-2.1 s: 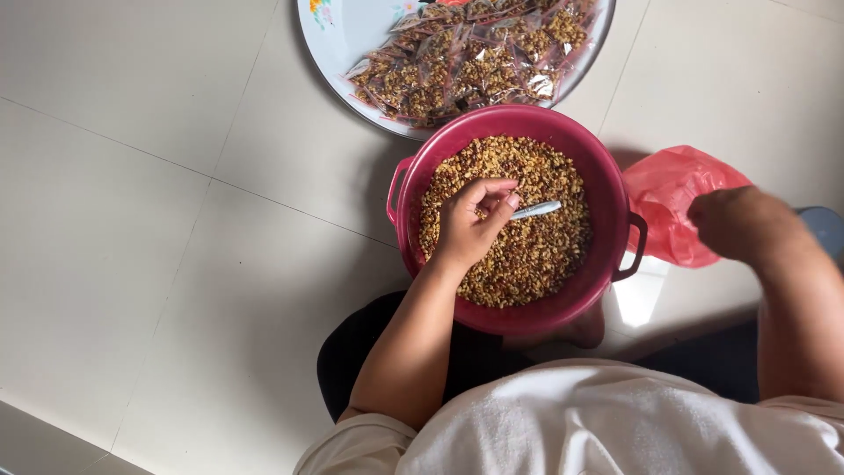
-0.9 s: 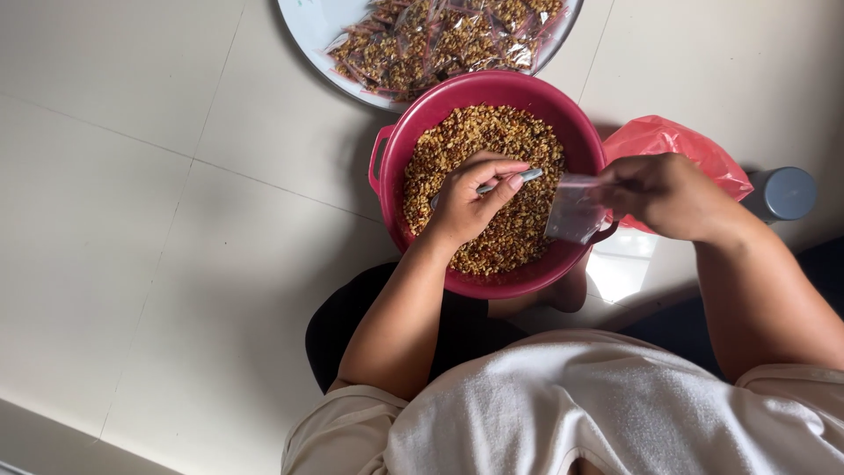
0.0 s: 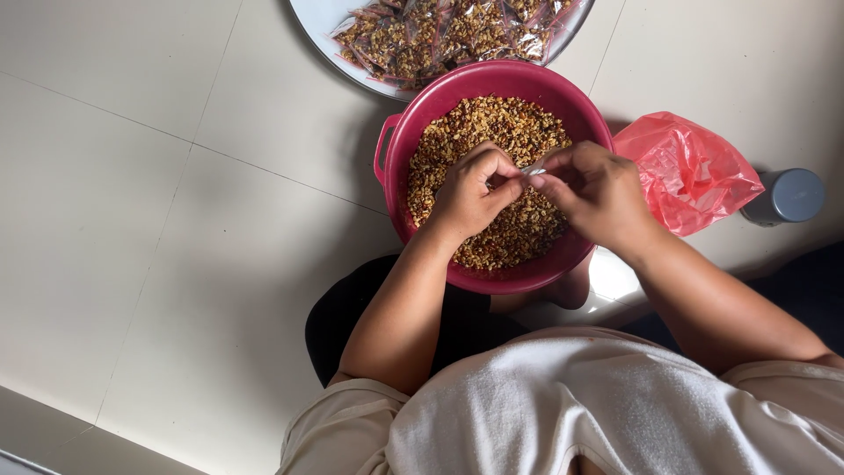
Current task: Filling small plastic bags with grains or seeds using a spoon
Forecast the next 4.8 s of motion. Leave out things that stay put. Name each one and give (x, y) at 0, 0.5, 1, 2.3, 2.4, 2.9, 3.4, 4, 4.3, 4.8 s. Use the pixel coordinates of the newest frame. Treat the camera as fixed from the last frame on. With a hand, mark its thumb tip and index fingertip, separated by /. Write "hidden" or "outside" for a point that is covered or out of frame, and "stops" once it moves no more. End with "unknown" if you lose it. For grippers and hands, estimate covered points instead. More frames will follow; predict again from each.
small clear plastic bag: (530, 178) (522, 174) (523, 182) (502, 156) (506, 155) (504, 155) (496, 154) (495, 162) (501, 168) (502, 169)
metal spoon: (501, 179) (501, 179) (501, 179) (534, 172) (531, 167) (538, 184) (535, 211) (645, 142) (633, 141) (621, 145)
left hand: (526, 181)/(515, 180) (513, 176)/(504, 181) (536, 207)/(534, 156) (514, 175)/(506, 131) (516, 176)/(510, 130) (517, 174)/(510, 130) (513, 171)/(507, 128) (513, 177)/(509, 135) (519, 188)/(518, 141) (519, 188)/(517, 139)
right hand: (534, 188)/(544, 173) (546, 181)/(536, 185) (541, 192)/(541, 192) (551, 173)/(552, 161) (547, 166)/(543, 150) (584, 160)/(576, 161) (569, 180)/(563, 185) (737, 113)/(719, 118) (712, 115)/(698, 114) (692, 116)/(684, 119)

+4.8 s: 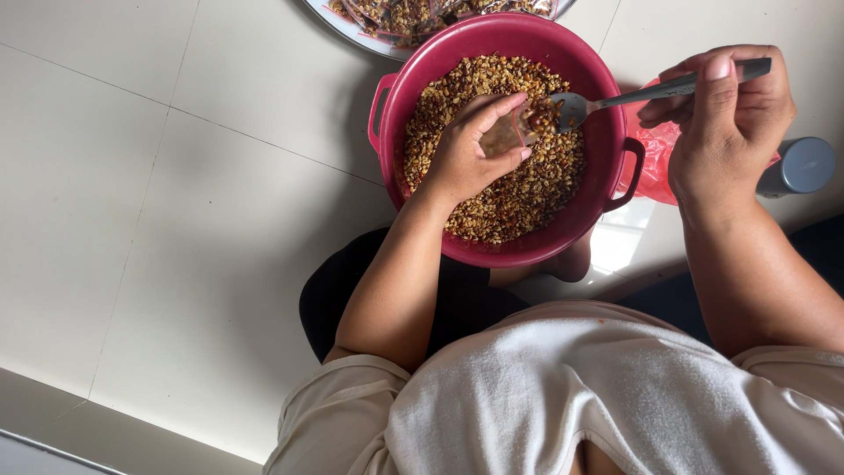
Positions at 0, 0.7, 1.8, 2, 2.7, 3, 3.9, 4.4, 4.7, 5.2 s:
small clear plastic bag: (506, 131) (505, 120) (503, 114) (505, 119) (513, 133) (513, 135) (506, 113) (506, 114) (499, 116) (507, 128)
metal spoon: (646, 92) (625, 109) (573, 152) (638, 115) (653, 94) (650, 95) (552, 134) (521, 173) (547, 162) (658, 90)
left hand: (525, 151)/(524, 96) (521, 139)/(517, 94) (518, 136)/(508, 86) (515, 139)/(512, 87) (524, 155)/(528, 98) (525, 155)/(528, 99) (519, 136)/(511, 83) (518, 136)/(509, 82) (513, 135)/(509, 84) (519, 149)/(519, 94)
right hand: (725, 61)/(714, 66) (694, 92)/(691, 89) (625, 110)/(612, 115) (731, 68)/(715, 81) (744, 61)/(728, 68) (735, 64)/(727, 71) (597, 113)/(592, 117) (552, 144)/(547, 152) (593, 124)/(587, 126) (755, 57)/(737, 64)

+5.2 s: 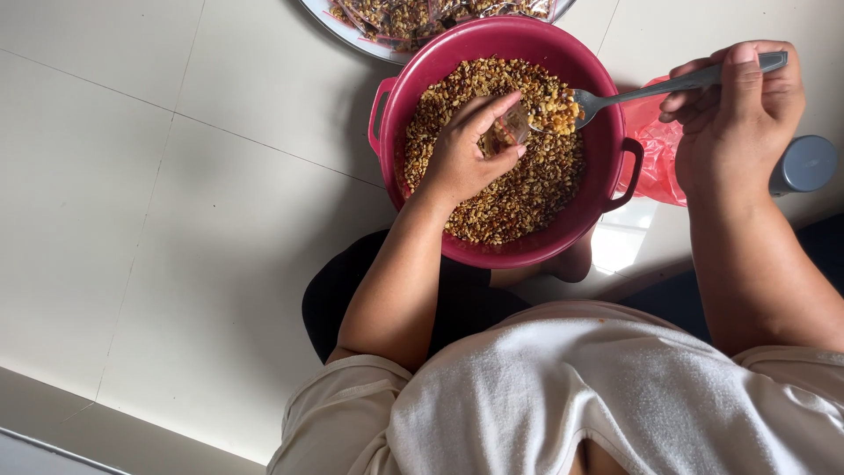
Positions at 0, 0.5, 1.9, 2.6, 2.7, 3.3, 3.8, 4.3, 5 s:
small clear plastic bag: (506, 128) (508, 133) (516, 130) (509, 129) (513, 120) (546, 125) (541, 148) (535, 141) (543, 136)
metal spoon: (657, 88) (648, 90) (633, 87) (498, 148) stops
left hand: (518, 148)/(518, 94) (522, 153)/(524, 96) (524, 152)/(523, 95) (530, 153)/(527, 90) (523, 147)/(521, 99) (527, 149)/(523, 155) (541, 163)/(541, 109) (541, 162)/(542, 146) (532, 139)/(535, 120)
right hand: (752, 54)/(735, 62) (731, 57)/(722, 58) (691, 60)/(712, 49) (530, 129)/(533, 128) (548, 125)/(548, 126) (572, 125)/(574, 122) (575, 141)/(561, 137) (556, 133)/(560, 129) (560, 129)/(564, 131)

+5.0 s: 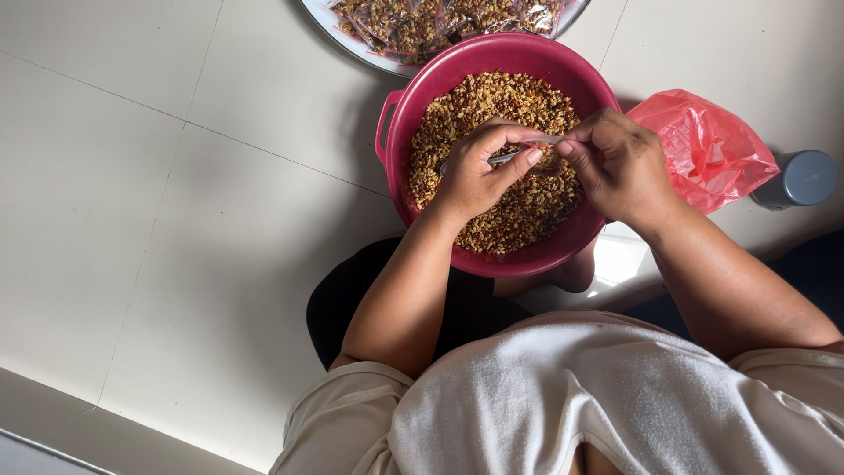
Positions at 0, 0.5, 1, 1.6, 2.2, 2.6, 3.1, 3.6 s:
small clear plastic bag: (546, 150) (541, 158) (536, 157) (539, 135) (524, 131) (534, 7) hidden hidden
left hand: (535, 153)/(537, 135) (529, 155)/(534, 146) (525, 159)/(531, 146) (522, 162)/(519, 156) (512, 151)/(511, 147) (526, 182)/(527, 160) (525, 184)/(526, 160) (529, 201)/(520, 207)
right hand: (562, 143)/(567, 145) (553, 151)/(558, 154) (547, 153)/(552, 152) (525, 151)/(530, 131) (526, 131)/(531, 132) outside (576, 73)/(581, 77) (780, 215)/(813, 195)

